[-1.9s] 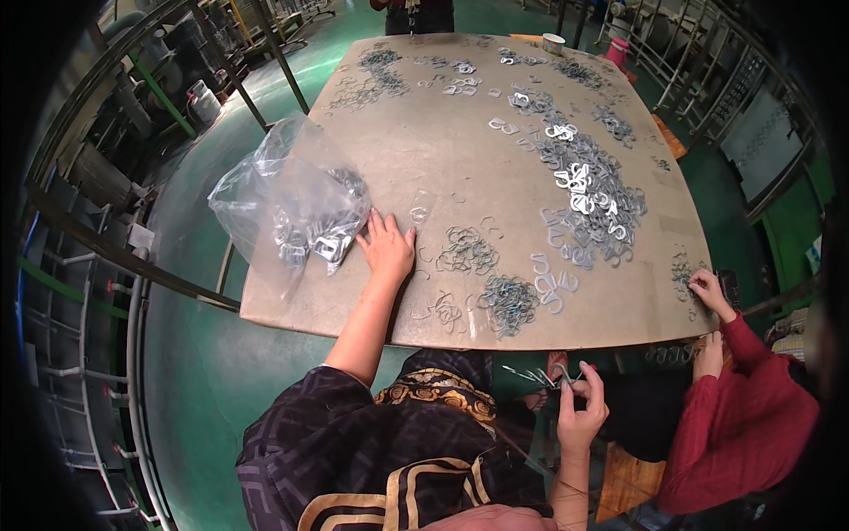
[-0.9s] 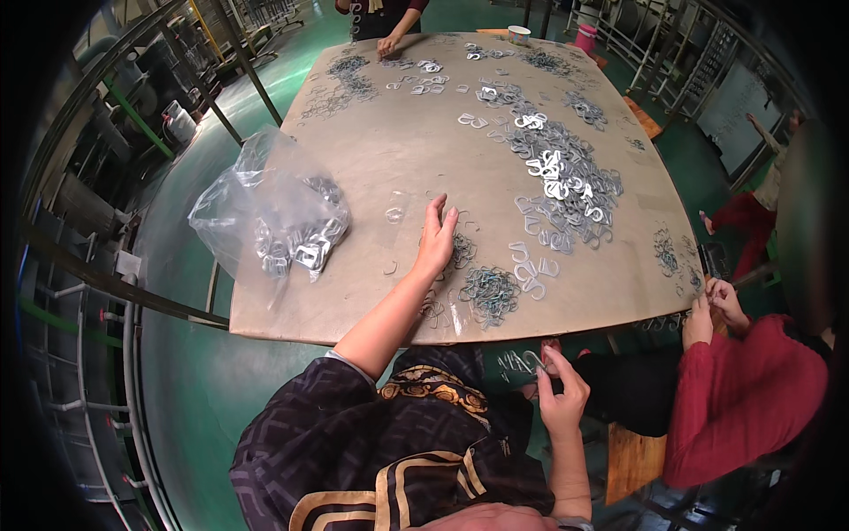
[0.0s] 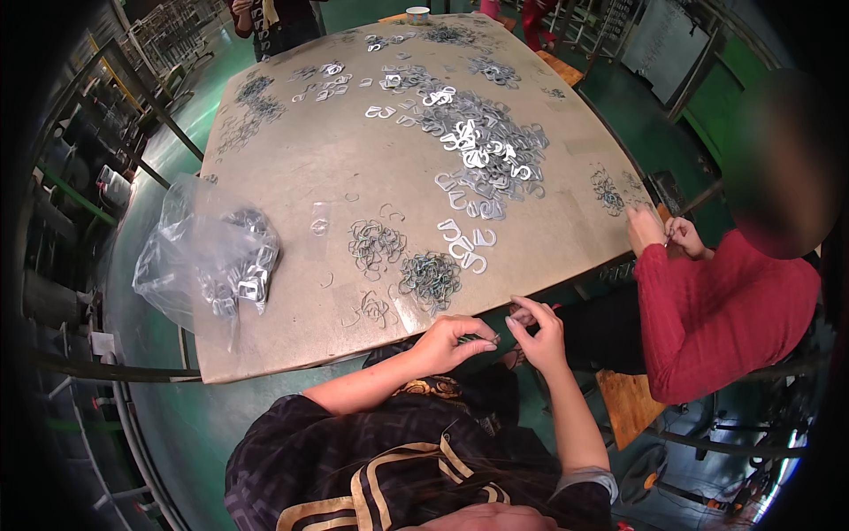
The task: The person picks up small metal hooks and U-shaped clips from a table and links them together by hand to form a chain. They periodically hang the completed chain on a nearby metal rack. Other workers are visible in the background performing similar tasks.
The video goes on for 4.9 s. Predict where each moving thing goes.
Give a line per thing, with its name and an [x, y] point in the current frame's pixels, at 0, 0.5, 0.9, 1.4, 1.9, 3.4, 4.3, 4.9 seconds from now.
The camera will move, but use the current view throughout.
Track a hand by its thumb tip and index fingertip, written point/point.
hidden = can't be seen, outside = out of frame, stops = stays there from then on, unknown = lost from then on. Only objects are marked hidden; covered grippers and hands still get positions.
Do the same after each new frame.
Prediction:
chain of linked metal hooks: [488, 340] [485, 350] [487, 346] [485, 337] [478, 336] [482, 344] [475, 326] [496, 329]
flat silver metal hook: [474, 263] [477, 259] [498, 283] [485, 322] [483, 329] hidden hidden hidden
flat silver metal hook: [459, 248] [459, 248] [459, 248] [459, 248] [459, 248] [462, 251] [493, 314] [509, 321]
left hand: [491, 348]/[491, 342] [485, 356]/[485, 349] [485, 348]/[486, 342] [484, 345]/[483, 336] [325, 287]/[325, 290] [479, 351]/[478, 346] [459, 318]/[456, 308] [363, 231]/[364, 229]
right hand: [508, 323]/[514, 297] [471, 266]/[483, 257] [509, 290]/[509, 276] [499, 330]/[503, 316] [498, 338]/[504, 319] [466, 252]/[471, 241] [500, 320]/[511, 317] [521, 328]/[529, 323]

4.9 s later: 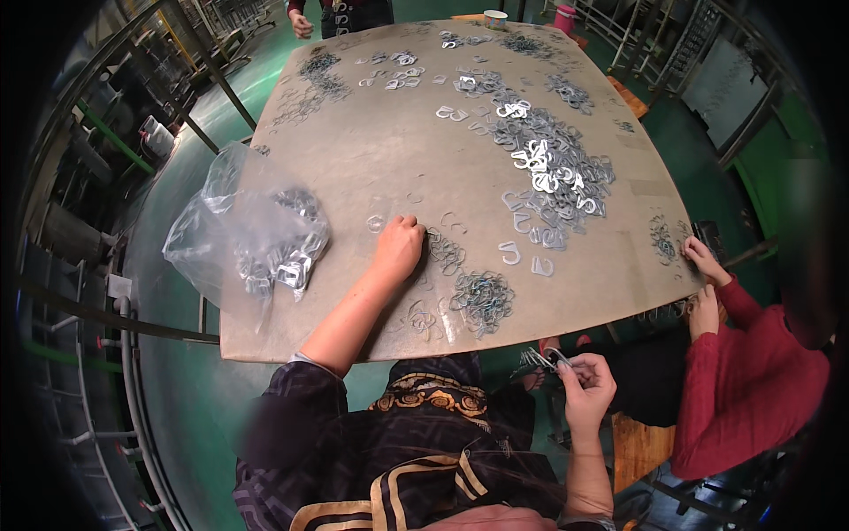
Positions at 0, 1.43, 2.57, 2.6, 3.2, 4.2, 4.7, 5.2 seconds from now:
chain of linked metal hooks: [539, 361] [543, 374] [536, 364] [536, 366] [524, 370] [526, 365] [536, 363] [541, 364]
flat silver metal hook: [541, 267] [541, 267] [555, 349] [555, 351] [550, 368] [549, 363] [546, 361] hidden
thin U-shaped wire clip: hidden hidden hidden hidden hidden [434, 215] [517, 328] [538, 367]
left hand: [418, 234]/[420, 233] [538, 376]/[537, 369] [527, 370]/[527, 363] [527, 371]/[527, 363] [446, 281]/[446, 274] [435, 217]/[420, 215] [512, 339]/[510, 333] [538, 377]/[534, 366]
right hand: [563, 365]/[572, 361] [541, 374]/[564, 351] [546, 366]/[552, 328] [546, 368]/[553, 328] [560, 380]/[575, 360] [552, 377]/[572, 349] [547, 374]/[568, 348] [544, 380]/[563, 355]

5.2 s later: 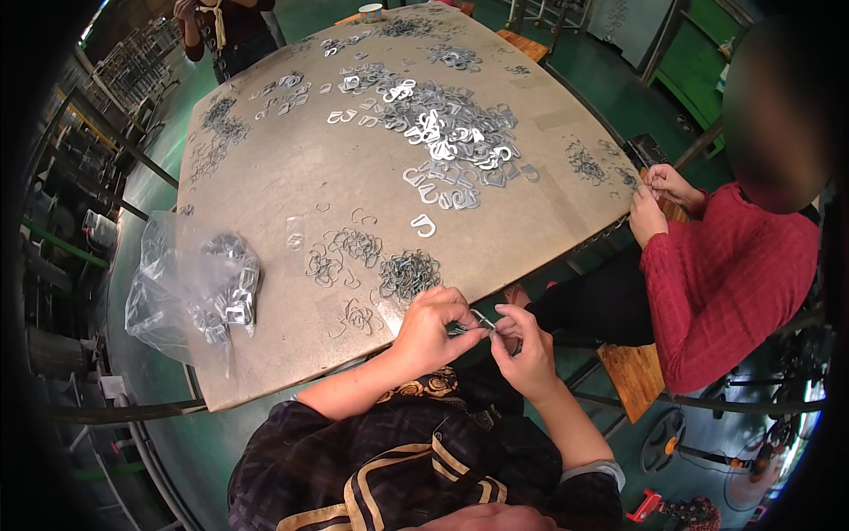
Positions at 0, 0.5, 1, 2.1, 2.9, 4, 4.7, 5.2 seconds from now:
chain of linked metal hooks: [480, 323] [486, 336] [488, 337] [481, 340] [468, 331] [482, 342] [471, 349] [473, 347]
flat silver metal hook: hidden [462, 199] [464, 205] [479, 323] [477, 325] hidden hidden hidden
flat silver metal hook: hidden hidden hidden [469, 216] [469, 216] [478, 213] [501, 249] [481, 280]
left hand: [481, 336]/[472, 327] [486, 343]/[476, 337] [485, 347]/[477, 341] [481, 339]/[478, 330] [337, 249]/[335, 246] [477, 351]/[473, 344] stops
right hand: [492, 337]/[498, 307] [502, 272]/[506, 248] [477, 216]/[477, 206] [501, 327]/[499, 316] [495, 331]/[495, 320] [475, 219]/[485, 201] [500, 234]/[502, 236] [490, 290]/[493, 268]

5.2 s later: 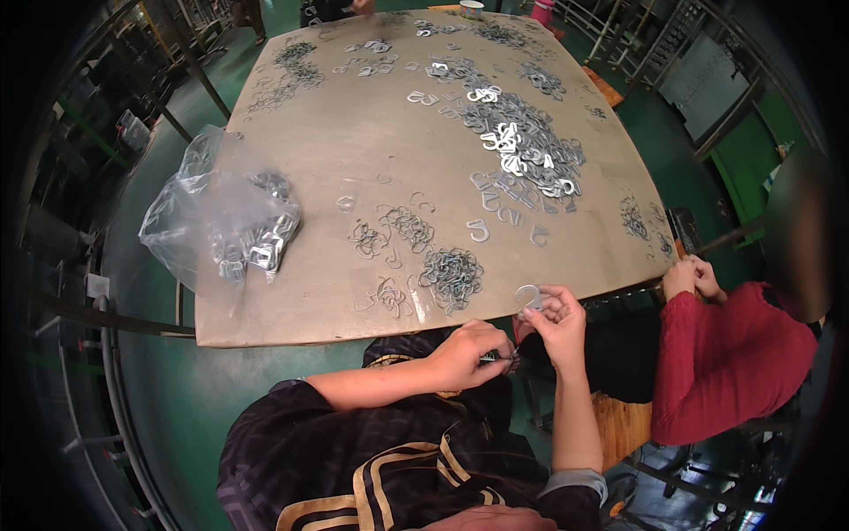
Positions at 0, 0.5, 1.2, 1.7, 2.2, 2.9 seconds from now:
chain of linked metal hooks: [497, 358] [507, 345] [499, 336] [493, 338] [504, 332] [516, 353]
flat silver metal hook: [531, 299] [516, 336] [521, 332] [524, 333] [516, 330] hidden
left hand: [502, 364]/[500, 358] [502, 357]/[501, 350] [379, 217]/[378, 220] [386, 209]/[383, 210] [493, 347]/[493, 338] [513, 361]/[512, 355]
right hand: [526, 310]/[534, 291] [522, 340]/[526, 328] [526, 341]/[528, 330] [525, 342]/[528, 328] [510, 343]/[527, 315] [498, 266]/[502, 245]

